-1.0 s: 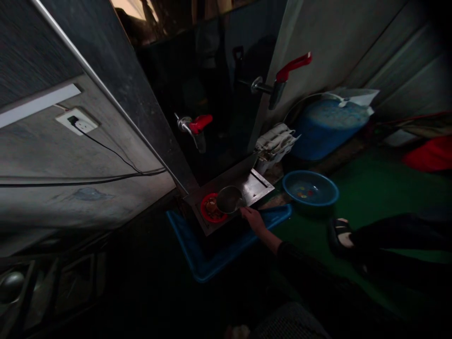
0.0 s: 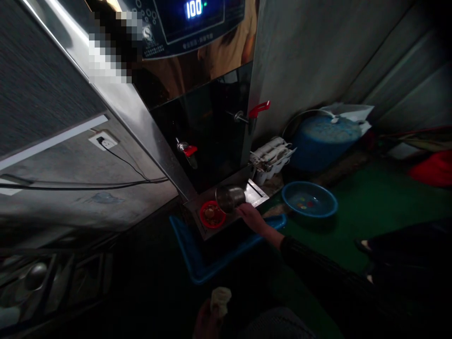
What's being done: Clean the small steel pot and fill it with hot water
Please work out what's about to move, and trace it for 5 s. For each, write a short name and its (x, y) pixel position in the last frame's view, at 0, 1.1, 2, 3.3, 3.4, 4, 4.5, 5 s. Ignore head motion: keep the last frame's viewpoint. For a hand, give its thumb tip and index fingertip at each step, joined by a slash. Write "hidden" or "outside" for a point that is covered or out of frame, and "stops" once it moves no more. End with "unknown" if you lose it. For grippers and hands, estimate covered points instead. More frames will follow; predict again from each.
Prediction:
small steel pot: (230, 198) (226, 245) (230, 269) (212, 277) (214, 272) (222, 291) (223, 308) (226, 333)
right hand: (237, 210)/(240, 215) (250, 269)/(254, 274) (247, 276)/(257, 291) (235, 312)/(246, 328) (239, 309)/(248, 325) (249, 308)/(266, 326) (257, 330)/outside outside

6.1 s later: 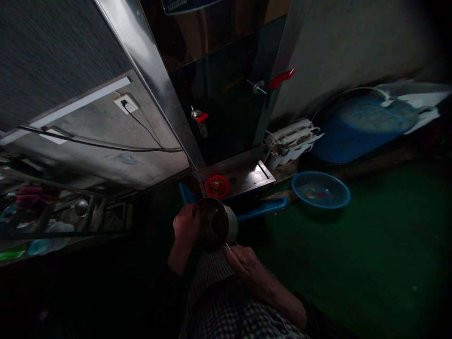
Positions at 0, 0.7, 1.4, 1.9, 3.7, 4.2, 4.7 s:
small steel pot: (215, 224) (218, 221) (222, 219) (229, 222) hidden (215, 215) (226, 239)
small beige cloth: hidden hidden (202, 225) (205, 230) hidden (230, 229) hidden
left hand: (197, 211)/(196, 210) (200, 212)/(202, 209) (198, 226)/(196, 215) (198, 231)/(197, 225) (201, 216)/(205, 214) (231, 230)/(234, 231) (225, 258)/(227, 260)
right hand: (228, 252)/(229, 266) (231, 248)/(230, 256) (237, 248)/(235, 253) (240, 254)/(245, 262) unknown

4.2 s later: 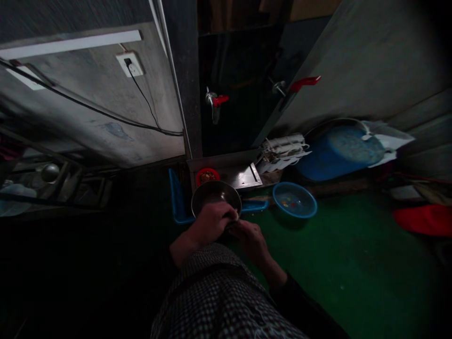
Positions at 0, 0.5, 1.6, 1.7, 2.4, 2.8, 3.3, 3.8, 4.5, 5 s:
small steel pot: (216, 201) (223, 225) (245, 217) (246, 217) (262, 199) (266, 178) (274, 177) (269, 187) (269, 190) (267, 186)
small beige cloth: (232, 216) hidden (277, 197) (270, 192) (264, 208) (261, 216) (262, 177) (267, 186) (272, 197) hidden
left hand: (233, 216)/(236, 218) (218, 243)/(220, 245) (269, 214)/(280, 206) (267, 208)/(275, 201) (239, 200)/(234, 204) (262, 202)/(255, 206) (258, 183)/(260, 174) (265, 176)/(263, 175) (270, 193)/(271, 193) (248, 169)/(243, 169)
right hand: (233, 225)/(235, 235) (248, 237)/(254, 251) (272, 229)/(271, 243) (273, 229)/(272, 243) (276, 217)/(276, 227) (270, 194)/(270, 205) (272, 189)/(276, 199) (264, 199)/(267, 206) (265, 204)/(267, 209) (284, 198)/(283, 211)

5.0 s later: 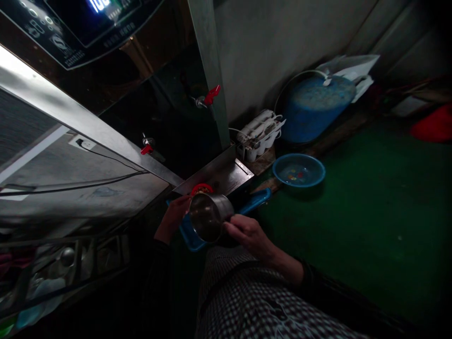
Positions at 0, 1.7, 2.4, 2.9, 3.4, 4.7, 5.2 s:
small steel pot: (210, 216) (237, 209) (164, 170) (160, 172) (159, 177) (219, 179) (221, 177)
red tap handle: (146, 150) (146, 150) (148, 148) (146, 145) (147, 145) (136, 155) (136, 155)
right hand: (226, 223)/(236, 233) (234, 216)/(239, 225) (178, 169)/(182, 177) (174, 170)/(181, 177) (175, 176)/(179, 180) (232, 176)/(235, 181) (232, 175)/(234, 180)

